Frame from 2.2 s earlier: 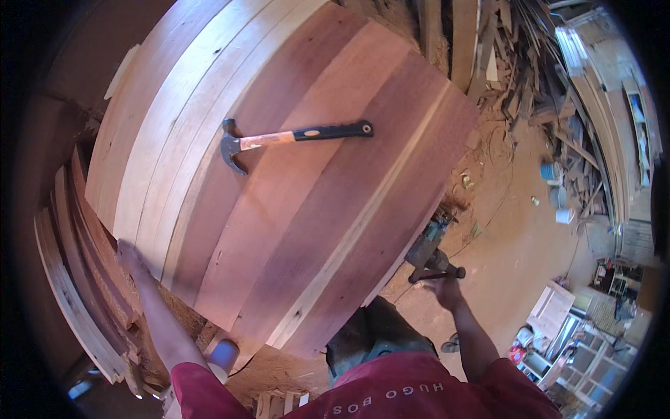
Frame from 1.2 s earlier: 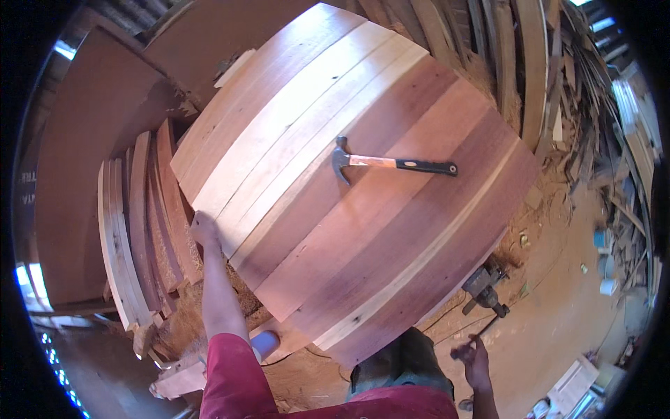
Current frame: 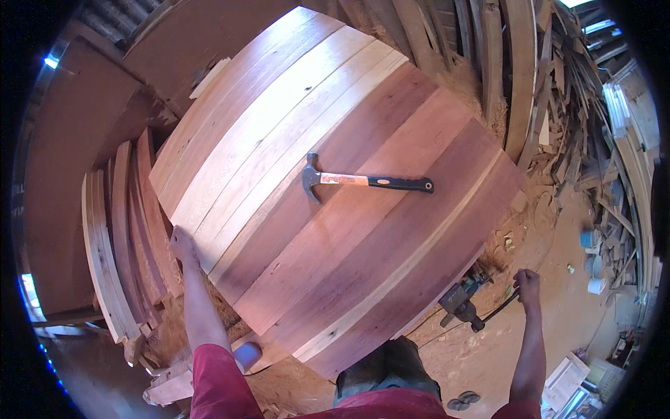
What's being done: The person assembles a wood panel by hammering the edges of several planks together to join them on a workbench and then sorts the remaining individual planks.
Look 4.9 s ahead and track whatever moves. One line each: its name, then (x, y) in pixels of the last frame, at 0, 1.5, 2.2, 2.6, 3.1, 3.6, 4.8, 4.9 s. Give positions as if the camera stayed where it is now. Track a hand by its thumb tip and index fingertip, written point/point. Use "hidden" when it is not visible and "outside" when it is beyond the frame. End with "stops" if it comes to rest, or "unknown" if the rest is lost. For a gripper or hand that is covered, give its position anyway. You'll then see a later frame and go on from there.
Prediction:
claw hammer with orange and black handle: (356, 180) (356, 180) (356, 180) (356, 180) (356, 180) (356, 180) (369, 65) (375, 55)
metal clamp screw with crank handle: (486, 317) (471, 316) (449, 312) (458, 321) (461, 325) (471, 324) stops
left hand: (174, 227)/(183, 227) (384, 332)/(396, 294) (393, 327)/(405, 299) (401, 324)/(412, 298) (400, 325)/(415, 297) (388, 322)/(382, 292) (168, 248)/(172, 249) (167, 250)/(175, 251)
right hand: (520, 270)/(516, 278) (473, 284)/(474, 282) (440, 300)/(435, 305) (429, 323)/(429, 331) (428, 344)/(429, 349) (459, 345)/(457, 340) (380, 99)/(387, 99) (382, 93)/(388, 94)

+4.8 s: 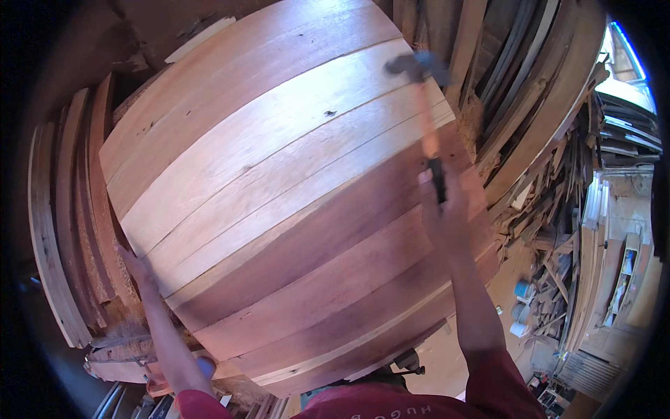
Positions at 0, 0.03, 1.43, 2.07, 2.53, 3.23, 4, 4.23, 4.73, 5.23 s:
claw hammer with orange and black handle: (428, 131) (442, 124) (460, 69) (400, 63) (388, 67) (364, 6) (388, 18) (469, 63) (422, 117) (492, 117)
left hand: (117, 246)/(120, 240) (116, 248)/(124, 241) (117, 253)/(136, 241) (121, 247)/(131, 236) (121, 247)/(126, 238) (123, 249)/(129, 237) (123, 248)/(132, 235) (121, 249)/(123, 242) (127, 246)/(126, 244) (127, 253)/(130, 248)
right hand: (422, 180)/(424, 175) (427, 175)/(428, 170) (443, 117)/(443, 121) (403, 98)/(417, 104) (402, 97)/(417, 102) (373, 32)/(385, 41) (395, 50)/(403, 65) (464, 107)/(460, 117) (447, 152)/(449, 156) (449, 170)/(448, 167)

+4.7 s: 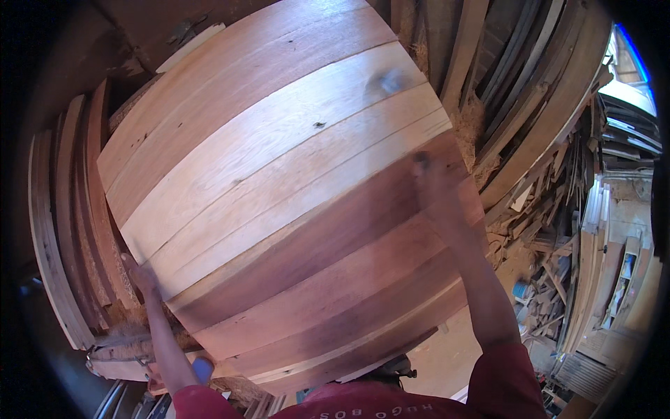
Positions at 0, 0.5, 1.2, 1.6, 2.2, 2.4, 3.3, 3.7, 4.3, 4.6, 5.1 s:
claw hammer with orange and black handle: (408, 128) (482, 132) (280, 195) (269, 229) (210, 259) (202, 259) (360, 188) (440, 119) (424, 115) (420, 107) (319, 25)
left hand: (125, 256)/(124, 253) (126, 262)/(128, 257) (137, 256)/(148, 255) (140, 260)/(148, 256) (144, 265)/(153, 259) (144, 266)/(152, 260) (138, 272)/(145, 263) (137, 269)/(145, 264) (138, 269)/(146, 263) stops
right hand: (434, 164)/(437, 167) (434, 186)/(434, 181) (311, 224)/(317, 214) (297, 253)/(301, 240) (244, 278)/(243, 262) (236, 275)/(240, 262) (365, 230)/(370, 227) (431, 166)/(430, 168) (438, 146)/(447, 145) (427, 147)/(432, 152) (334, 62)/(350, 66)

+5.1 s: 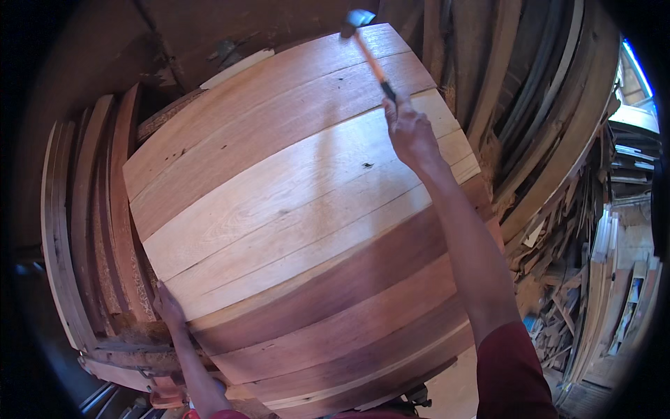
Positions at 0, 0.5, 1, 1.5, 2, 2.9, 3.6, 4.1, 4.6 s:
claw hammer with orange and black handle: (374, 65) (355, 66) (256, 96) (222, 116) (200, 139) (340, 109) (401, 61) (486, 158) (479, 286)
left hand: (158, 284)/(169, 281) (159, 282)/(161, 277) (130, 190)/(129, 205) (136, 187)/(134, 204) (137, 186)/(138, 202) (129, 200)/(135, 200) (128, 200)/(136, 199) (118, 219)/(124, 217) (184, 337)/(182, 330)
right hand: (387, 104)/(399, 108) (375, 108)/(379, 107) (285, 138)/(294, 132) (258, 149)/(270, 145) (230, 158)/(242, 148) (364, 148)/(373, 152) (409, 92)/(416, 100) (488, 202)/(486, 198) (474, 320)/(471, 316)

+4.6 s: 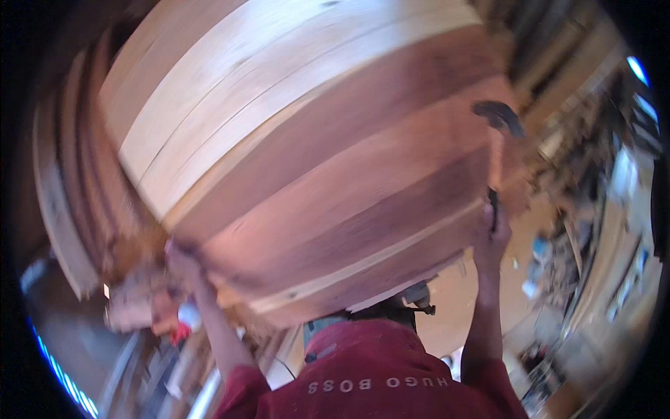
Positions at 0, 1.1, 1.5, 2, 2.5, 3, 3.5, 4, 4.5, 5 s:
claw hammer with orange and black handle: (495, 166) (290, 240) (457, 183) (514, 147) (517, 150) (530, 157) (496, 157) (396, 211) (374, 206) (413, 193)
left hand: (172, 238)/(173, 233) (202, 238)/(201, 232) (198, 246)/(197, 238) (188, 251)/(188, 242) (187, 258)/(189, 248) (187, 258)/(186, 249) (192, 252)/(193, 244) (196, 248)/(199, 242) (201, 245)/(202, 236) (202, 245)/(204, 239)
right hand: (489, 208)/(485, 204) (322, 267)/(324, 251) (453, 225)/(456, 216) (507, 190)/(506, 188) (503, 190)/(504, 187) (510, 193)/(508, 192) (489, 200)/(491, 199) (408, 252)/(416, 239) (393, 246)/(402, 237) (422, 238)/(428, 228)

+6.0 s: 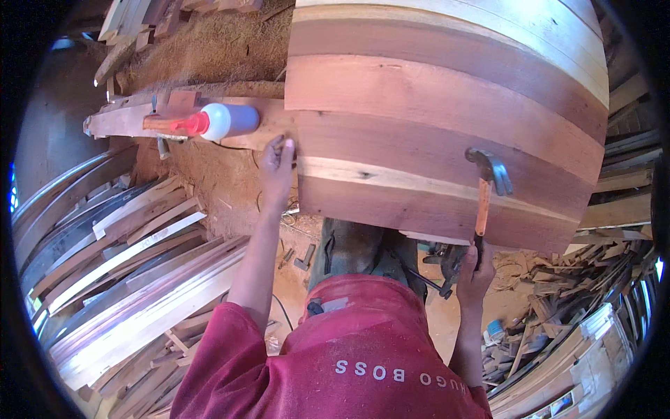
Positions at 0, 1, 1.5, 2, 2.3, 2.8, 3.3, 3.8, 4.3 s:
claw hammer with orange and black handle: (484, 209) (397, 233) (405, 259) (382, 229) (425, 256) (546, 259) (552, 258) (547, 274) (522, 247)
left hand: (289, 140)/(284, 136) (314, 162)/(313, 154) (318, 162)/(318, 154) (315, 161)/(316, 155) (305, 157)/(306, 147) (283, 153)/(288, 148) (268, 152)/(275, 150) (278, 154)/(282, 153) (275, 153)/(279, 152)
right hand: (476, 247)/(475, 242) (385, 270)/(394, 264) (374, 268)/(384, 263) (373, 261)/(381, 260) (410, 289)/(416, 286) (526, 282)/(521, 284) (537, 280)/(533, 282) (532, 279)/(530, 280) (514, 267)/(515, 271)

